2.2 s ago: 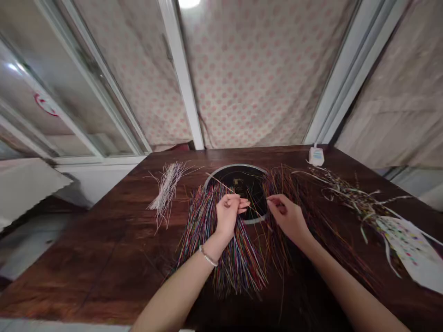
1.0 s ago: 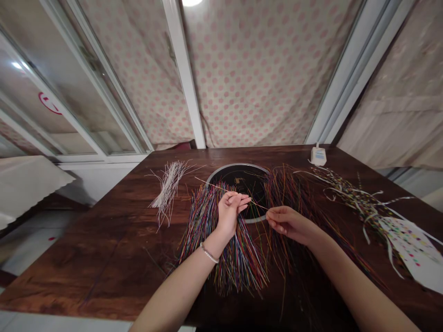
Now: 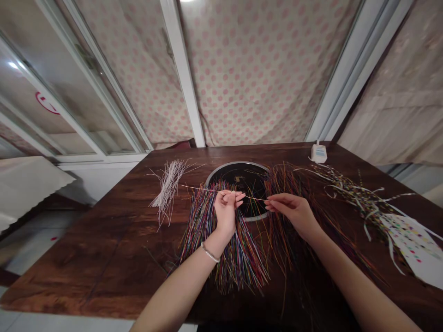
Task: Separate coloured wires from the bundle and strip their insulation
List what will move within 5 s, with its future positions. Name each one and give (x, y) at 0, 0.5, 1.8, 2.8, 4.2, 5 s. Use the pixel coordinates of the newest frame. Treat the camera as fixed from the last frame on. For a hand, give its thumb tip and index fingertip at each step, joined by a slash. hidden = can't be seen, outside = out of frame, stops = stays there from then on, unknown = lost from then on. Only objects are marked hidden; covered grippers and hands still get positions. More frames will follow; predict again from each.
thin white and orange wire: (228, 194) (229, 194) (234, 196) (247, 197) (258, 195) (255, 198)
left hand: (235, 192)/(232, 194) (234, 192)/(232, 195) (241, 194)/(239, 196) (251, 199)/(251, 200) (247, 197)/(246, 201) (244, 196)/(243, 200)
right hand: (273, 202)/(269, 200) (272, 202)/(267, 200) (263, 212)/(260, 217) (289, 199)/(281, 196) unknown

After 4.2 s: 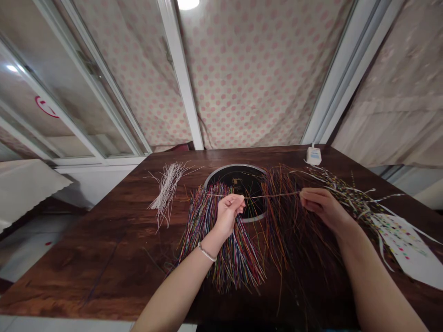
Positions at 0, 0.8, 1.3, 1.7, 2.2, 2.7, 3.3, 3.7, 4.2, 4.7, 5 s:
thin white and orange wire: (255, 196) (251, 199) (247, 196) (249, 194) (247, 195) (248, 201) (233, 192) (242, 191) (241, 194) (241, 196) (231, 188)
left hand: (244, 198)/(243, 202) (242, 198)/(240, 202) (227, 191)/(226, 190) (237, 195)/(237, 195) (236, 198)/(235, 196) (240, 198)/(240, 198) (224, 191)/(223, 190) (224, 192)/(223, 189) (231, 193)/(230, 193) (225, 191)/(223, 190) (218, 189)/(216, 189)

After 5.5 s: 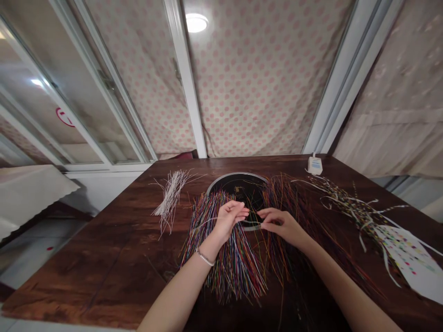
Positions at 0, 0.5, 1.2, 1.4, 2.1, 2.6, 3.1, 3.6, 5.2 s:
thin white and orange wire: (249, 212) (252, 210) (179, 175) hidden hidden hidden hidden hidden hidden
thin white and green wire: hidden hidden hidden hidden (256, 211) (253, 217) (256, 212) (246, 213) (248, 222)
left hand: (243, 205)/(244, 207) (254, 215)/(260, 211) (179, 188)/(178, 192) (172, 195)/(165, 197) (237, 230)/(243, 226) (237, 234)/(242, 231) (241, 233)/(245, 229) (250, 222)/(253, 223) (251, 225)/(249, 230)
right hand: (264, 225)/(265, 228) (262, 219)/(260, 221) (287, 211)/(282, 202) (257, 234)/(247, 230) (263, 230)/(258, 229) (269, 231)/(267, 230) (268, 221)/(270, 222) (250, 234)/(251, 234) (354, 192)/(362, 201)

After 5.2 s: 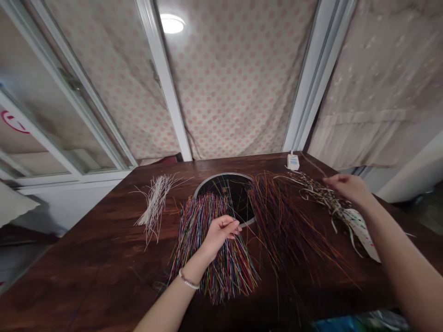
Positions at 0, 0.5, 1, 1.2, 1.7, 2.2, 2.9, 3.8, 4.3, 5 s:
thin white and green wire: (237, 219) (238, 221) (238, 214) (240, 216) (244, 211) (245, 220) (250, 223) (234, 210) (166, 186) hidden
left hand: (240, 222)/(238, 227) (242, 224)/(239, 228) (239, 220)/(240, 220) (240, 222)/(240, 221) (240, 221)/(241, 225) (237, 237)/(241, 232) (240, 229)/(245, 225) (242, 222)/(243, 226) (170, 194)/(168, 195) (239, 236)/(238, 221)
right hand: (325, 182)/(331, 189) (261, 217)/(264, 225) (241, 229)/(242, 235) (243, 230)/(243, 235) (250, 219)/(250, 219) (253, 230)/(256, 232) (262, 204)/(264, 206) (242, 226)/(243, 232) (271, 204)/(273, 201) (246, 227)/(240, 228)

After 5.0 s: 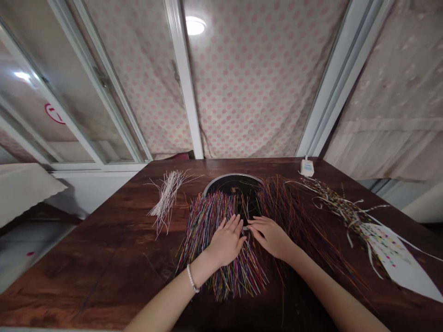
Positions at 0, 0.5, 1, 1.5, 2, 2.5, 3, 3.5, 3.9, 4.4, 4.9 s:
thin white and blue wire: hidden hidden hidden (252, 242) (270, 218) (270, 225) (255, 218) (249, 218) (244, 217) (234, 217) (234, 218)
left hand: (246, 237)/(246, 222) (242, 236)/(244, 221) (240, 242)/(254, 243) (241, 240)/(252, 242) (241, 229)/(247, 223) (240, 232)/(248, 225) (237, 229)/(239, 233) (231, 225)/(235, 227) (225, 221)/(229, 221) stops
right hand: (254, 229)/(247, 229) (263, 227)/(260, 221) (258, 233)/(251, 235) (261, 237)/(257, 240) (267, 220)/(268, 218) (263, 228)/(266, 229) (272, 216)/(275, 218) (273, 211)/(269, 211) (271, 216)/(271, 219) (269, 228)/(263, 221) (278, 219)/(276, 217)

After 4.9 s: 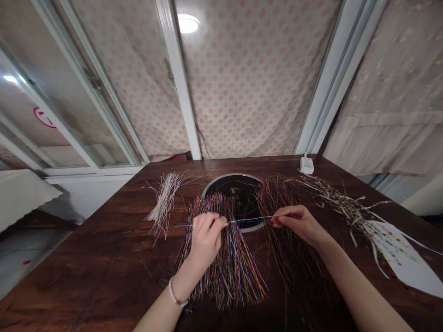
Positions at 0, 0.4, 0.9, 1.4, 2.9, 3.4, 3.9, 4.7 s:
thin white and blue wire: (234, 221) (234, 222) (235, 230) (239, 218) (183, 187) hidden hidden hidden
left hand: (222, 225)/(227, 225) (223, 225)/(227, 225) (232, 229)/(234, 232) (227, 223)/(230, 228) (180, 191)/(184, 193) (165, 192)/(161, 192) (240, 245)/(244, 233) (234, 246)/(242, 242)
right hand: (279, 221)/(277, 219) (280, 221)/(277, 219) (279, 212)/(276, 215) (271, 215)/(270, 219) (306, 197)/(307, 201) (301, 230)/(303, 230) (255, 249)/(240, 240) (253, 238)/(249, 242)

